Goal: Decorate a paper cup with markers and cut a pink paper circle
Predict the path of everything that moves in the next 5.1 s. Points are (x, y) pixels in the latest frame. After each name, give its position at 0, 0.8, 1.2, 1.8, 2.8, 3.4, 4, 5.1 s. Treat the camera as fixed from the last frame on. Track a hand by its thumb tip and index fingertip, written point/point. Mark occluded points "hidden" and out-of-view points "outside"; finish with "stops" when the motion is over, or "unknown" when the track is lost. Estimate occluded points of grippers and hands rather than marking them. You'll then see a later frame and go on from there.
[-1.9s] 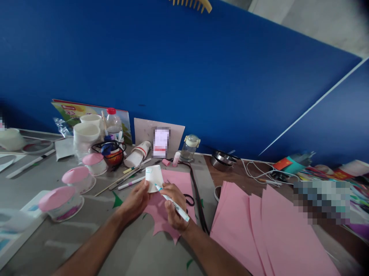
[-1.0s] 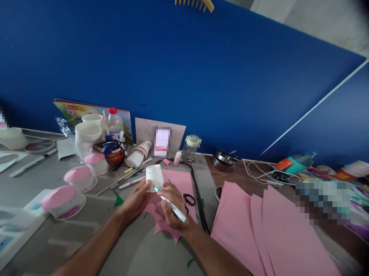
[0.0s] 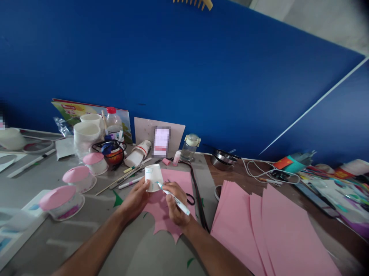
white paper cup with drawing: (153, 177) (152, 176) (152, 177) (152, 176) (154, 177) (153, 177) (149, 173) (138, 168)
white marker with teal band: (174, 199) (178, 195) (180, 196) (172, 204) (172, 202) (177, 196) (171, 184) (176, 184)
left hand: (151, 179)/(158, 176) (148, 177)/(156, 172) (148, 177)/(155, 170) (150, 179)/(155, 175) (151, 180)/(157, 171) (150, 178)/(156, 171) (144, 177)/(150, 173) (134, 173)/(139, 171)
right hand: (169, 195)/(161, 189) (174, 190)/(166, 188) (176, 189)/(167, 191) (163, 200)/(157, 197) (164, 197)/(159, 194) (172, 191)/(168, 183) (164, 192)/(172, 170) (169, 184)/(174, 171)

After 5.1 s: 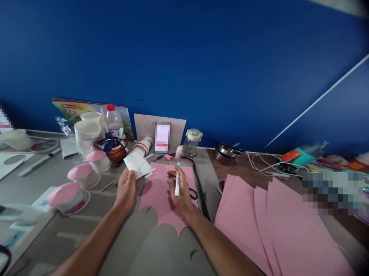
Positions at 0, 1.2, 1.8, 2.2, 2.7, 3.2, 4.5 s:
white paper cup with drawing: (138, 164) (168, 192) stops
white marker with teal band: (178, 179) (184, 179) (189, 175) (183, 176) (176, 183) (174, 184) (172, 181)
left hand: (135, 170)/(140, 167) (146, 178)/(149, 173) (149, 181)/(151, 178) (147, 176)/(151, 175) (151, 179)/(154, 178) (152, 180)/(156, 179) (156, 183)/(160, 186)
right hand: (171, 180)/(175, 166) (177, 177)/(178, 166) (191, 171)/(183, 169) (183, 172)/(178, 171) (177, 178)/(171, 182) (175, 179)/(169, 183) (175, 178)/(165, 183)

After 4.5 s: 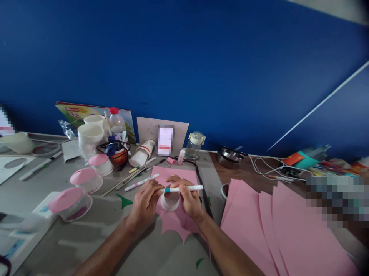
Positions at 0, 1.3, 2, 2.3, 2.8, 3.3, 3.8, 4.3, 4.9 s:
white paper cup with drawing: (170, 201) (166, 188) (152, 178) (154, 179) (169, 192) (167, 189) stops
white marker with teal band: (182, 189) (179, 178) (174, 176) stops
white marker with pink band: (141, 182) (141, 182) (141, 182) (141, 182) (141, 182) (148, 180) (150, 180) (179, 195) (181, 193)
left hand: (161, 189)/(165, 191) (167, 194)/(164, 178) (143, 176)/(156, 173) (147, 175)/(157, 175) (168, 200)/(169, 183) (142, 183)/(145, 176) (146, 184)/(148, 180) (170, 200)/(177, 197) (168, 197)/(174, 193)
right hand: (180, 183)/(170, 188) (185, 178)/(182, 169) (188, 177)/(184, 173) (190, 177)/(188, 171) (193, 175)/(193, 168) (193, 175)/(192, 168) (187, 188)/(182, 179) (179, 196)/(171, 193) (180, 194)/(174, 192)

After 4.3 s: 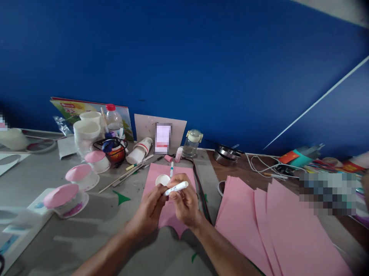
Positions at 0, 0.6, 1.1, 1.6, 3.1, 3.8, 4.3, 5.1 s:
white paper cup with drawing: (163, 182) (163, 182) (163, 182) (163, 182) (155, 179) (152, 177) stops
white marker with pink band: (175, 189) hidden hidden (247, 160) (179, 170) (169, 191) (171, 189) (172, 189)
left hand: (167, 196)/(174, 193) (164, 193)/(171, 189) (169, 193)/(172, 197) (143, 172)/(154, 173) (150, 173)/(158, 174) (148, 172)/(154, 172) (149, 174)/(155, 172) (149, 175)/(155, 172)
right hand: (175, 192)/(167, 189) (177, 189)/(170, 188) (176, 189)/(169, 190) (259, 157)/(253, 153) (194, 176)/(186, 163) (170, 186)/(167, 187) stops

